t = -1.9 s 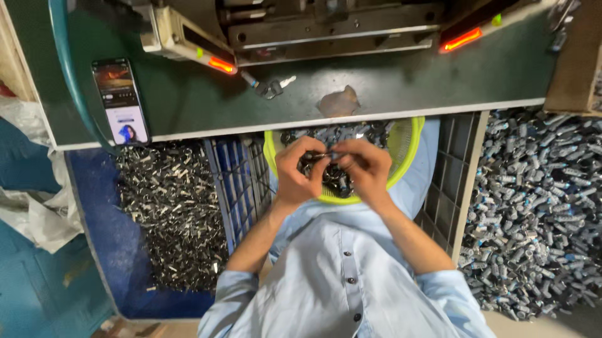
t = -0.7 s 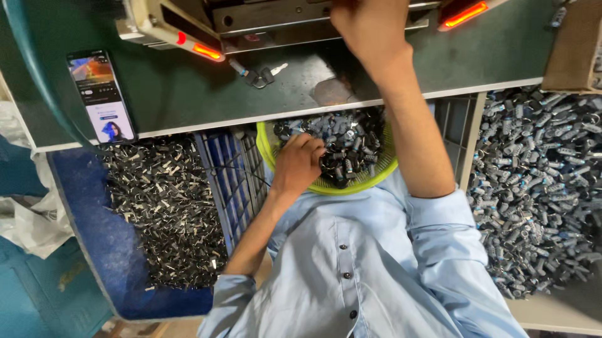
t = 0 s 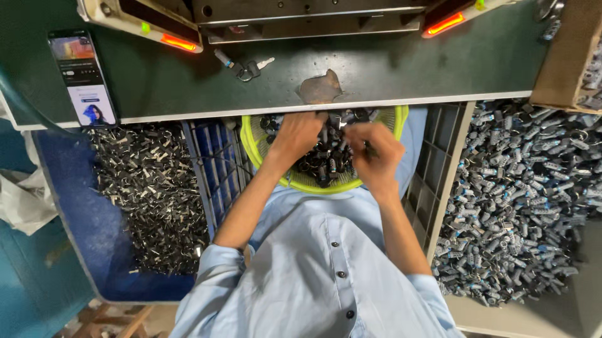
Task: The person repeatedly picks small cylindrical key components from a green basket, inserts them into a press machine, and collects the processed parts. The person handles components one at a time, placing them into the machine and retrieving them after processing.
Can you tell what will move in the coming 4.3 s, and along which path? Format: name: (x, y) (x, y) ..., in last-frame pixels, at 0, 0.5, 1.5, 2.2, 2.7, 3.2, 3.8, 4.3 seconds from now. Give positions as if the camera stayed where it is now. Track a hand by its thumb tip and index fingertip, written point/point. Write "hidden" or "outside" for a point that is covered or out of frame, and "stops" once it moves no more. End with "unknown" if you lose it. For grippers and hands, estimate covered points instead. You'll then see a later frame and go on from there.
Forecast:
gray lock cylinder: hidden (330, 148) (326, 150) (355, 123) hidden hidden hidden hidden
black-headed keys: hidden (312, 150) (300, 153) hidden hidden hidden hidden hidden
gray lock cylinder: hidden hidden hidden hidden hidden hidden (341, 147) (340, 133)
black-headed keys: hidden hidden hidden hidden hidden hidden (326, 154) (296, 154)
left hand: (319, 120)/(328, 112) (316, 155)/(313, 140) (319, 151)/(314, 148) (214, 212)/(216, 208) (313, 158)/(312, 154) (347, 160)/(346, 151) (325, 155)/(325, 149) (288, 155)/(291, 151)
right hand: (358, 136)/(352, 131) (338, 144)/(340, 142) (336, 151)/(343, 154) (345, 134)/(358, 113) unknown

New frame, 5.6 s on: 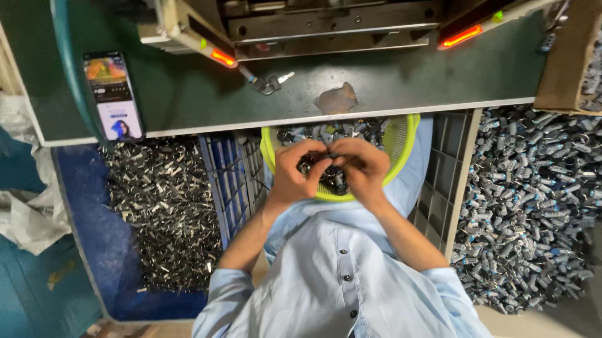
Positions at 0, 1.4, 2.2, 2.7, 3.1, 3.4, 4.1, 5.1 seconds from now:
gray lock cylinder: (337, 155) (364, 135) hidden hidden hidden hidden hidden hidden
black-headed keys: (318, 156) (223, 189) hidden hidden hidden hidden hidden hidden
gray lock cylinder: hidden hidden hidden hidden (341, 158) (340, 159) (346, 153) (359, 132)
left hand: (327, 160)/(323, 152) (259, 177)/(231, 187) (333, 182)/(329, 162) (330, 174)/(330, 171) (326, 159)/(325, 154) (320, 155)/(325, 153) (330, 160)/(334, 158) (184, 144)/(135, 140)
right hand: (343, 163)/(340, 151) (360, 129)/(373, 130) (343, 149)/(343, 137) (346, 184)/(345, 173) (330, 169)/(339, 144) (333, 169)/(339, 153) (342, 156)/(359, 149) (353, 137)/(367, 122)

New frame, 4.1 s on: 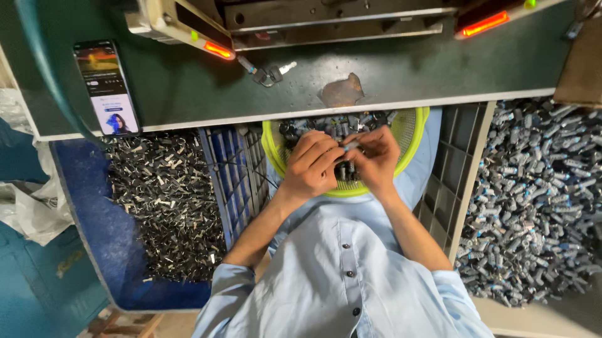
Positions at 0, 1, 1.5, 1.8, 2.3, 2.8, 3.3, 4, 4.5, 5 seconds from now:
gray lock cylinder: (350, 146) (360, 125) (367, 135) (365, 135) (357, 137) (357, 139) (338, 160) (338, 147) (340, 88) (342, 17)
black-headed keys: hidden hidden (127, 150) (126, 149) (118, 147) (119, 154) (207, 152) (321, 150) hidden hidden
left hand: (333, 154)/(337, 151) (182, 136)/(131, 133) (182, 130)/(131, 124) (181, 127)/(124, 119) (177, 126)/(114, 119) (174, 124)/(137, 125) (337, 161)/(340, 149) (336, 149)/(333, 134) (335, 145)/(336, 135) (354, 137)/(352, 136)
right hand: (346, 148)/(364, 141) (357, 128)/(372, 113) (371, 129)/(379, 121) (370, 129)/(377, 123) (360, 134)/(369, 124) (362, 132)/(368, 126) (348, 151)/(340, 139) (341, 143)/(349, 135) unknown

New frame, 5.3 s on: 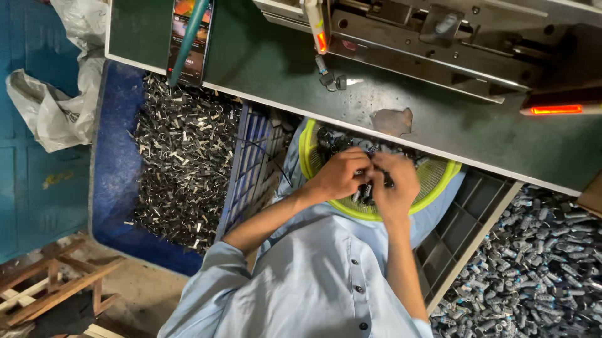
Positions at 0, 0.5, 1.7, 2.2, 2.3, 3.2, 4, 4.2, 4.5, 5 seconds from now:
black smartphone: (190, 39) (190, 39) (190, 39) (190, 39) (190, 39) (190, 39) (174, 34) (166, 30) stops
gray lock cylinder: hidden (388, 176) hidden (433, 36) (433, 36) hidden hidden hidden hidden hidden
gray lock cylinder: hidden hidden hidden (355, 166) (356, 168) (429, 92) (439, 28) (439, 28) (439, 28) hidden
black-headed keys: hidden hidden hidden (339, 163) (338, 165) (268, 146) hidden hidden hidden hidden
left hand: (370, 177)/(373, 169) (378, 174)/(378, 168) (339, 165)/(341, 174) (349, 167)/(346, 157) (352, 169)/(349, 158) (276, 134)/(273, 135) (191, 58)/(121, 30) (182, 53)/(112, 27) (258, 113)/(245, 114) (341, 170)/(348, 162)
right hand: (380, 167)/(381, 164) (383, 174)/(400, 169) (458, 40)/(449, 30) (357, 173)/(361, 169) (358, 174)/(362, 170) (432, 98)/(449, 97) (444, 92)/(439, 72) (386, 159)/(379, 157) (365, 185)/(366, 177) (358, 180)/(355, 169)

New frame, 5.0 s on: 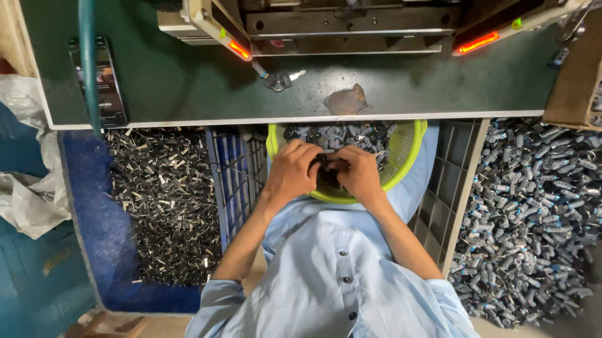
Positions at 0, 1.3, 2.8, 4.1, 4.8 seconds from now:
gray lock cylinder: (332, 162) (373, 124) outside hidden hidden
gray lock cylinder: hidden hidden (320, 151) hidden outside
gray lock cylinder: hidden hidden hidden (315, 148) (306, 159)
black-headed keys: hidden hidden hidden (299, 155) (282, 159)
left hand: (316, 161)/(320, 151) (323, 151)/(322, 145) (303, 157)/(296, 144) (304, 160)/(301, 150) (292, 158)/(287, 152)
right hand: (337, 165)/(331, 156) (370, 122)/(392, 114) (320, 152)/(325, 143) (335, 21)/outside (316, 167)/(313, 157)

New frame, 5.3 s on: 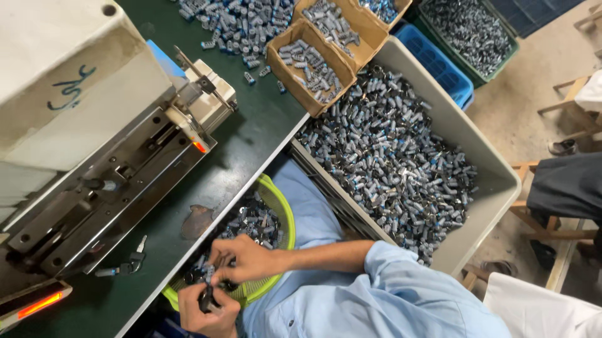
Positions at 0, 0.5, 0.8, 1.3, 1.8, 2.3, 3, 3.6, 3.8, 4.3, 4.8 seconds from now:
gray lock cylinder: (210, 275) (180, 231) (167, 217) (146, 191) (123, 164) (123, 164) hidden hidden hidden hidden hidden
gray lock cylinder: hidden hidden hidden hidden (212, 256) (227, 245) (239, 204) (130, 163) (127, 164) (123, 166) hidden
black-headed keys: hidden hidden hidden hidden (213, 272) (213, 273) (202, 296) hidden hidden hidden hidden
gray lock cylinder: hidden hidden hidden hidden hidden hidden hidden (214, 268) (227, 264) (228, 254) (236, 229)
black-headed keys: hidden hidden hidden hidden hidden hidden hidden (203, 287) (215, 279) (212, 278) (212, 289)
left hand: (213, 285)/(206, 283) (209, 281)/(197, 282) (196, 300)/(188, 284) (220, 263)/(204, 267) (215, 269)/(206, 277) (216, 261)/(210, 260) (204, 288)/(198, 285) (219, 282)/(184, 278) (224, 277)/(192, 273) (224, 270)/(207, 267) (219, 277)/(211, 275)
right hand: (215, 281)/(215, 266) (185, 227)/(176, 225) (120, 191)/(101, 189) (139, 177)/(106, 175) (219, 246)/(203, 242) (230, 242)/(225, 237) (233, 211)/(234, 195) (138, 157)/(124, 160) (137, 158)/(117, 164) (230, 248)/(224, 246) (236, 232)/(238, 217)

